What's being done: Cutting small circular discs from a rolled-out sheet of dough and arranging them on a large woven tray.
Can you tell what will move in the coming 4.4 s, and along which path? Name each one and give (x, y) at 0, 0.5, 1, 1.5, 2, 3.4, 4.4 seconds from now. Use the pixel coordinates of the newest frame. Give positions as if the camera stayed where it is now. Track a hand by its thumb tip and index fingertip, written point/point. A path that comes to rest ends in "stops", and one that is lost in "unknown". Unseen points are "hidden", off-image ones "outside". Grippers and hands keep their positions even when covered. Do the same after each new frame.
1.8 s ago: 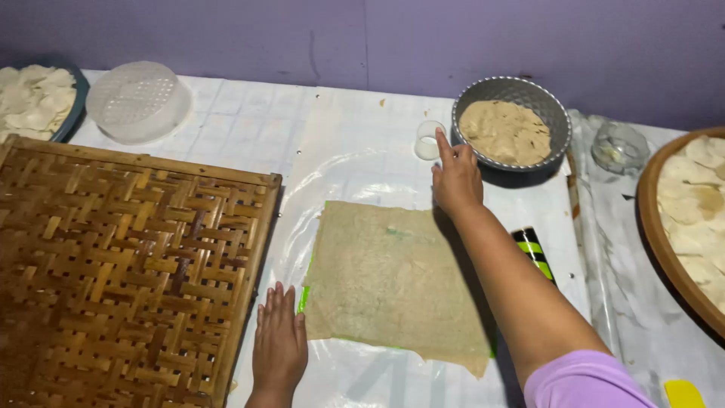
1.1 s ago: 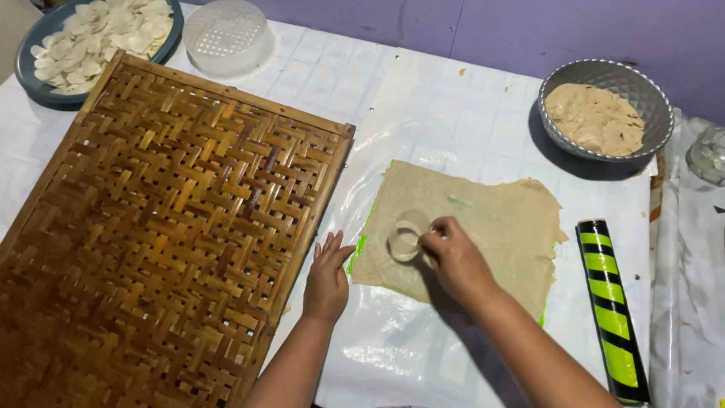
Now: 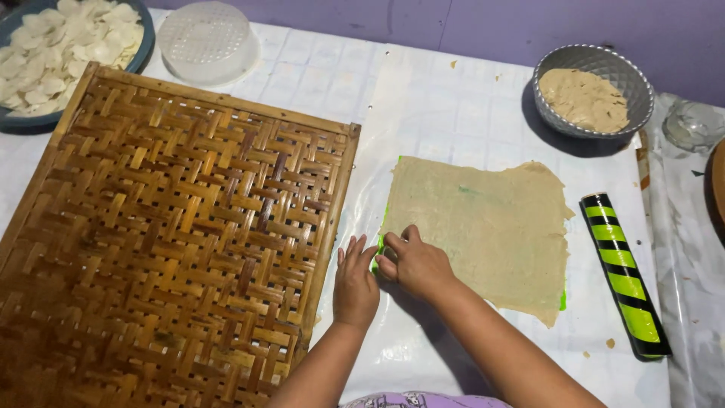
clear round dough cutter: (391, 252) (408, 254) (427, 267) (426, 266) (469, 274) (504, 280) (543, 293)
right hand: (379, 260)/(386, 239) (398, 247)/(403, 235) (417, 267)/(424, 253) (419, 260)/(429, 246) (457, 270)/(464, 257) (494, 274)/(501, 266) (532, 285)/(540, 281)

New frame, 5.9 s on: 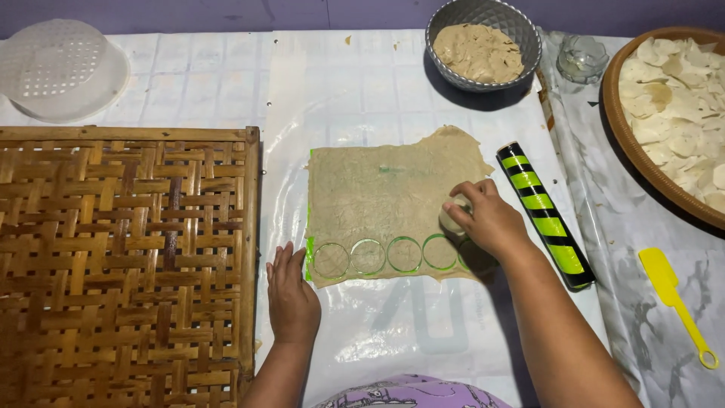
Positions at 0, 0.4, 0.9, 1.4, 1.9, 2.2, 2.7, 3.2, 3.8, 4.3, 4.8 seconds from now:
clear round dough cutter: (455, 215) (443, 215) (444, 215) (408, 218) (408, 218) (375, 223) (373, 219) (371, 216) (334, 230) (327, 203) (316, 201)
right hand: (446, 207)/(456, 198) (434, 207)/(442, 202) (431, 206)/(441, 200) (395, 213)/(404, 204) (395, 210)/(405, 203) (364, 217)/(371, 205) (359, 221)/(366, 211) (358, 210)/(366, 201) (321, 231)/(327, 216) (315, 197)/(322, 187) (302, 201)/(308, 186)

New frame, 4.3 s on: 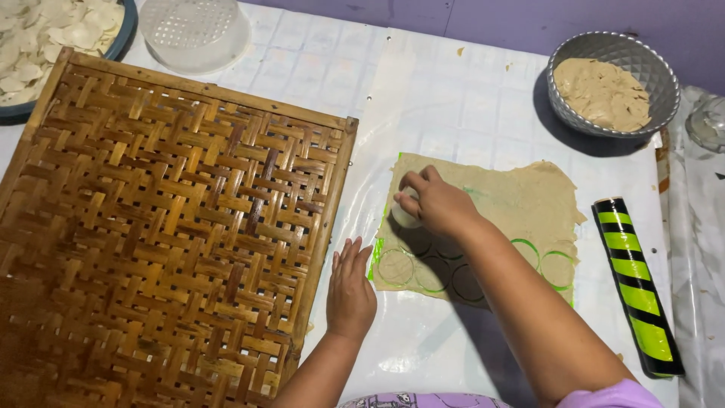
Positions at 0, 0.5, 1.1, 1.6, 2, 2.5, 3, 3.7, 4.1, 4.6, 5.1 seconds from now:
clear round dough cutter: (407, 209) (394, 204) (434, 205) (431, 204) (472, 208) (468, 208) (505, 219) (552, 216) (543, 222) (562, 199) (554, 196)
right hand: (398, 200)/(404, 191) (382, 201)/(389, 186) (423, 198)/(430, 186) (423, 197)/(431, 188) (463, 199)/(471, 192) (460, 197)/(469, 190) (495, 209)/(502, 203) (547, 199)/(555, 193) (541, 209)/(549, 207) (565, 177)/(572, 175) (547, 181)/(556, 177)

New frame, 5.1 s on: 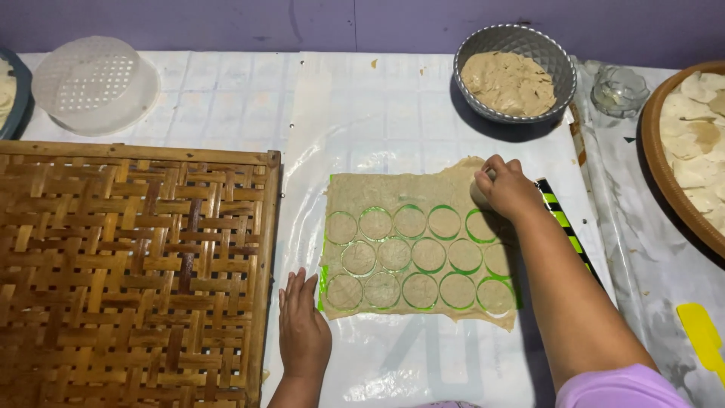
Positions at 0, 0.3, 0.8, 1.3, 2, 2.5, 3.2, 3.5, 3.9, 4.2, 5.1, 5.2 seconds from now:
clear round dough cutter: (485, 188) (484, 185) (454, 188) (444, 180) (424, 184) (389, 183) (357, 187) (350, 190) (361, 178) (381, 153) (374, 152) (374, 152)
right hand: (475, 175)/(483, 170) (478, 167)/(487, 164) (444, 173)/(452, 166) (432, 168)/(444, 161) (411, 173)/(420, 168) (377, 173)/(385, 169) (340, 175)/(349, 166) (335, 183)/(340, 173) (346, 160)/(353, 155) (381, 140)/(390, 122) (514, 216)/(517, 199) (505, 213)/(511, 189)

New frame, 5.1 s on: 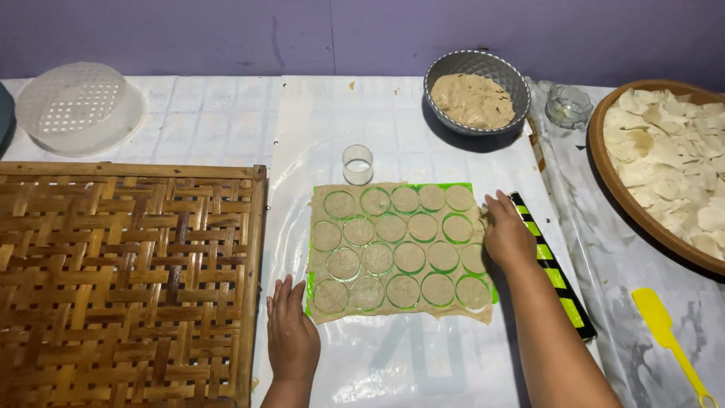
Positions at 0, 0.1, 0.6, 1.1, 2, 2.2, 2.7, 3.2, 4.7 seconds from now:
bunch of dough trimmings: (485, 214) (479, 213) (485, 231) (508, 280) (490, 320) (474, 328) (431, 329) (405, 323) (358, 324)
left hand: (298, 311)/(300, 283) (298, 310)/(300, 284) (304, 313)/(306, 285) (304, 312)/(307, 287) (305, 316)/(309, 291) (302, 318)/(306, 291) (293, 320)/(297, 294) (293, 320)/(298, 295) (287, 321)/(294, 294)
right hand: (488, 217)/(489, 201) (480, 214)/(484, 192) (482, 239)/(493, 228) (502, 284)/(509, 276) (483, 330)/(501, 326) (472, 340)/(479, 336) (422, 345)/(429, 338) (400, 336)/(408, 331) (356, 334)/(361, 323)

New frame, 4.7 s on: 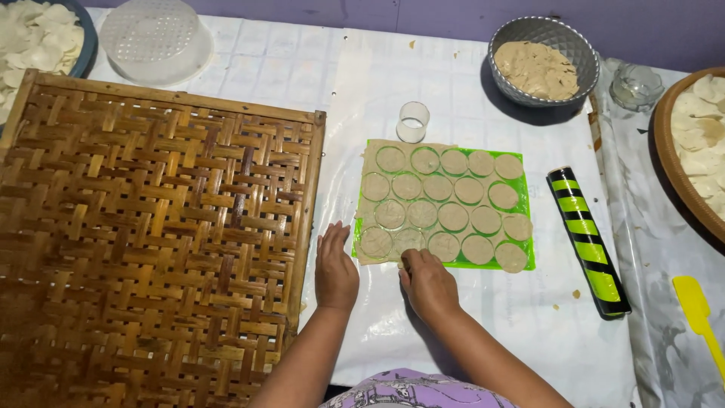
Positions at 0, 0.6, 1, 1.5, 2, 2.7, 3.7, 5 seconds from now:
bunch of dough trimmings: (403, 263) (363, 252) (364, 212) (374, 154) (387, 131) (435, 112) (511, 123) (532, 124)
right hand: (400, 272)/(407, 262) (363, 262)/(366, 256) (365, 214)/(368, 208) (375, 142)/(375, 150) (386, 133)/(389, 129) (433, 121)/(437, 108) (511, 135)/(514, 115) (508, 217)/(514, 215)

